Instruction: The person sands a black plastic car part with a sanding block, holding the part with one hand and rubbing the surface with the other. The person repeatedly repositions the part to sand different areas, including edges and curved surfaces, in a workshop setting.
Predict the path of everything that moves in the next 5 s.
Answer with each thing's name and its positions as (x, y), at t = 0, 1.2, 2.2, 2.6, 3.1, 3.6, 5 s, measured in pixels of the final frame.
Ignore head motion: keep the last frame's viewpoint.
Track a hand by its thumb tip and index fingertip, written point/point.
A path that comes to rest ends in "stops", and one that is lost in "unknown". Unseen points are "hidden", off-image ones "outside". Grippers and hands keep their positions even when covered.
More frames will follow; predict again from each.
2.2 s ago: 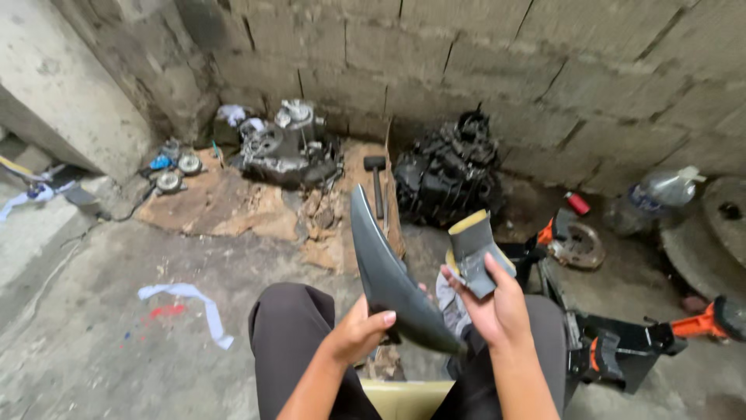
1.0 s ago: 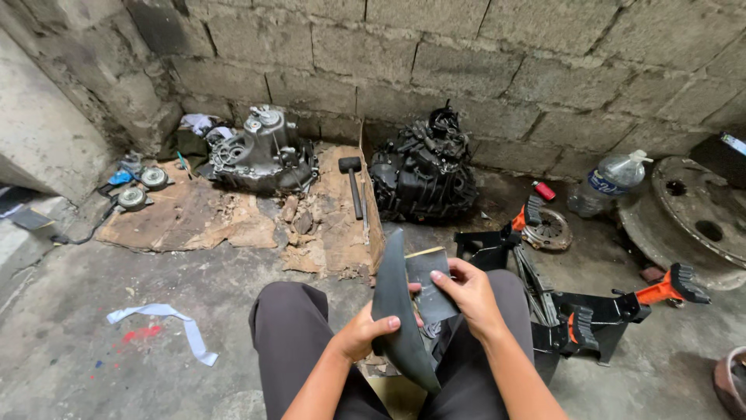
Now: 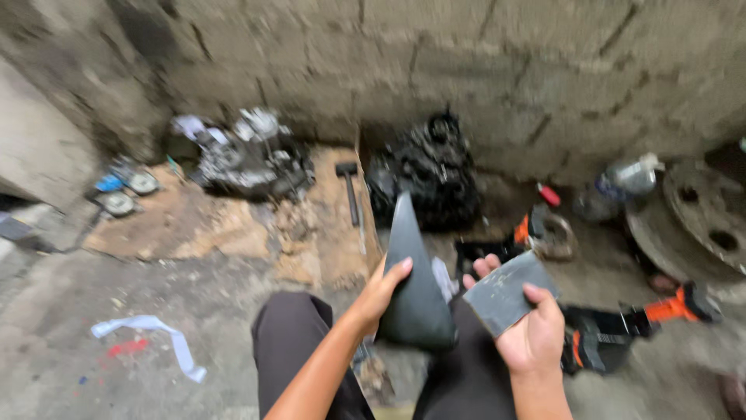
black plastic car part: (413, 283) (437, 301) (392, 287) (396, 313) (400, 293) (400, 314) (373, 290)
gray folded sandpaper pad: (509, 293) (442, 284) (404, 306) (389, 241) (403, 243) (396, 252) (388, 279)
left hand: (408, 257)/(413, 244) (424, 303)/(435, 285) (370, 276)/(389, 263) (379, 281)/(401, 263) (390, 292)/(402, 273) (385, 303)/(405, 274) (353, 282)/(376, 265)
right hand: (525, 286)/(502, 263) (439, 345)/(445, 293) (403, 334)/(409, 281) (397, 277)/(398, 230) (411, 280)/(415, 228) (409, 289)/(409, 235) (395, 308)/(390, 262)

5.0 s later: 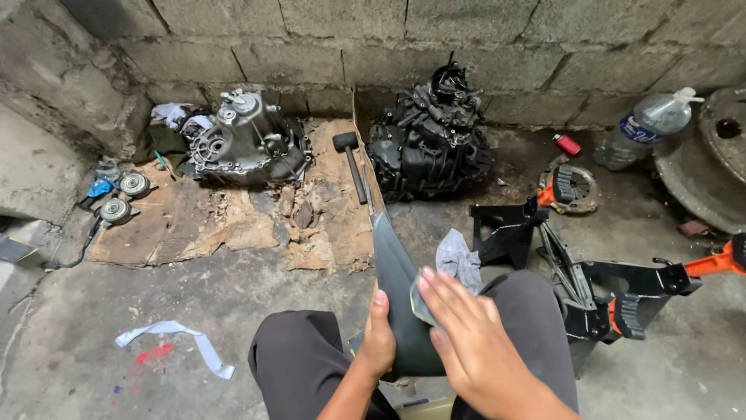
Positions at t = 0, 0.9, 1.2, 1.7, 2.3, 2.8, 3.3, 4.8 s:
black plastic car part: (403, 297) (434, 281) (455, 277) (477, 242) (488, 283) (490, 307) (475, 305) (421, 263)
gray folded sandpaper pad: (422, 299) (471, 256) (500, 246) (512, 273) (507, 244) (497, 234) (476, 249) (442, 294)
left hand: (379, 292)/(402, 267) (416, 283)/(425, 257) (441, 272)/(460, 245) (457, 249)/(473, 221) (469, 279)/(483, 246) (477, 299)/(498, 266) (459, 285)/(471, 244) (396, 254)/(432, 239)
right hand: (435, 330)/(422, 278) (464, 296)/(461, 250) (501, 285)/(503, 243) (515, 311)/(525, 243) (513, 283)/(513, 225) (508, 280)/(507, 220) (485, 282)/(487, 228) (458, 325)/(445, 267)

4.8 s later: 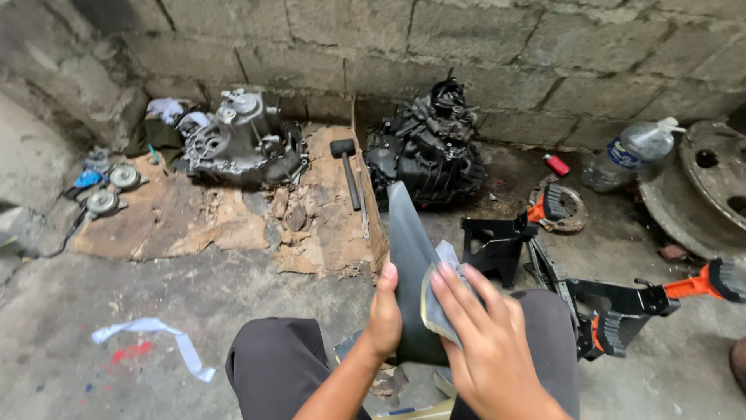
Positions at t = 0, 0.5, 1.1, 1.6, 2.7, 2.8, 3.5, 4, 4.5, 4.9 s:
gray folded sandpaper pad: (435, 306) (440, 283) (449, 318) (445, 327) (481, 292) (458, 294) (444, 293) (437, 296) (435, 298) (443, 268)
left hand: (389, 264)/(426, 251) (398, 273)/(427, 246) (390, 270)/(424, 252) (382, 264)/(421, 256) (385, 265)/(410, 241) (389, 265)/(411, 240) (390, 270)/(399, 242) (385, 277)/(386, 247) (379, 281)/(385, 244) (387, 288)/(398, 248)
right hand: (448, 338)/(439, 279) (451, 321)/(442, 266) (459, 351)/(446, 292) (455, 358)/(443, 298) (488, 269)/(475, 263) (462, 271)/(461, 272) (439, 293)/(460, 285) (436, 282)/(451, 277) (433, 279)/(448, 286) (432, 270)/(449, 280)

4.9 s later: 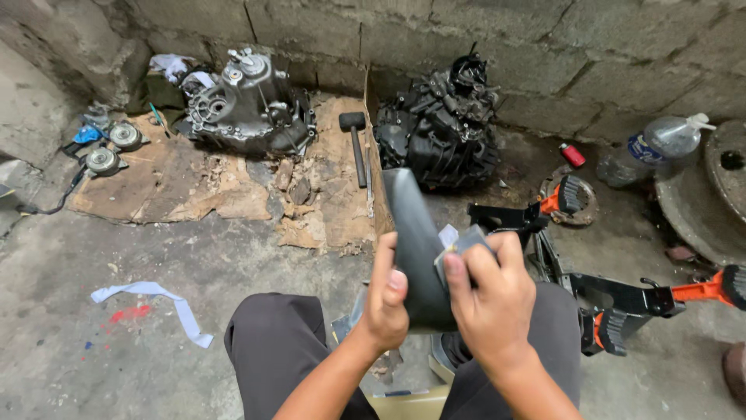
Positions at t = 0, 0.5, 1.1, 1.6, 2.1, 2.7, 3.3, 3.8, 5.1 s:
black plastic car part: (417, 252) (415, 254) (437, 255) (426, 262) (449, 287) (416, 266) (398, 252) (399, 254) (473, 301)
gray folded sandpaper pad: (459, 254) (456, 267) (466, 283) (457, 264) (468, 230) (457, 263) (434, 282) (439, 255) (507, 298)
left hand: (398, 270)/(410, 229) (401, 267)/(406, 235) (419, 266)/(432, 239) (410, 276)/(426, 245) (421, 289)/(441, 252) (391, 267)/(401, 233) (369, 240)/(405, 228) (365, 235)/(407, 229) (452, 307)/(461, 270)
right hand: (448, 255)/(464, 267) (441, 268)/(457, 274) (450, 283)/(461, 284) (452, 267)/(463, 273) (462, 237)/(472, 243) (440, 271)/(459, 274) (417, 284)/(439, 285) (425, 265)/(439, 265) (485, 301)/(509, 311)

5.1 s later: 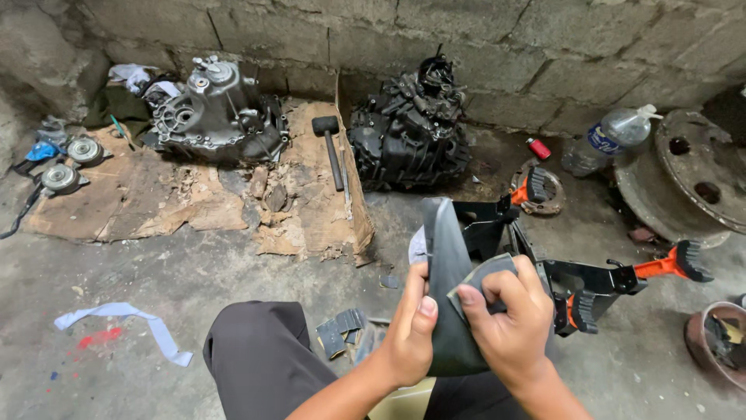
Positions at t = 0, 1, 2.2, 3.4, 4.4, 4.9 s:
black plastic car part: (449, 289) (411, 269) (402, 266) (394, 273) (464, 309) (409, 265)
gray folded sandpaper pad: (480, 283) (461, 263) (458, 289) (454, 281) (446, 207) (451, 277)
left hand: (429, 296)/(437, 261) (388, 286)/(401, 250) (380, 275)/(381, 240) (371, 278)/(381, 248) (431, 310)/(447, 272) (390, 278)/(404, 247)
right hand: (460, 288)/(483, 296) (431, 276)/(470, 282) (429, 295)/(456, 299) (430, 287)/(453, 290) (431, 215)/(460, 223) (430, 279)/(452, 288)

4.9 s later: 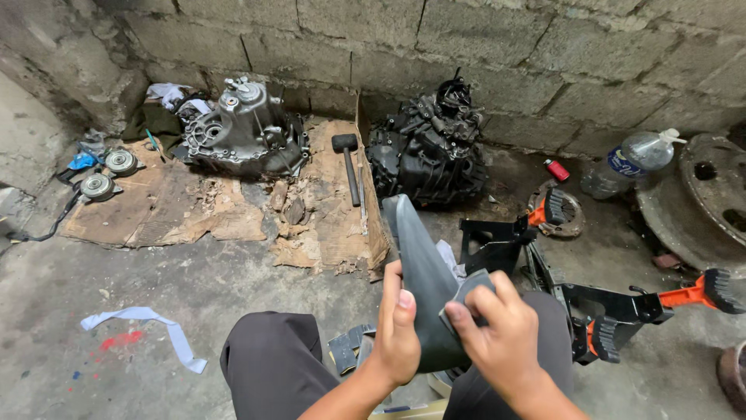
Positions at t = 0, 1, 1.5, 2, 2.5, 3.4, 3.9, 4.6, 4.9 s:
black plastic car part: (425, 283) (411, 286) (450, 307) (458, 311) (467, 318) (442, 312) (402, 268) (384, 252) (389, 250)
gray folded sandpaper pad: (467, 297) (435, 263) (439, 218) (466, 210) (473, 213) (428, 218) (429, 289) (407, 272) (412, 270)
left hand: (407, 296)/(421, 265) (388, 282)/(403, 254) (416, 300)/(427, 271) (424, 316)/(440, 274) (437, 324)/(460, 286) (411, 268)/(435, 250) (385, 261)/(407, 258) (377, 246)/(387, 246) (382, 249)/(394, 242)
right hand: (446, 299)/(469, 308) (423, 272)/(443, 275) (431, 224)/(452, 231) (449, 221)/(468, 234) (461, 219)/(480, 234) (416, 220)/(437, 232) (406, 296)/(428, 306) (391, 280)/(409, 290) (394, 278)/(413, 289)

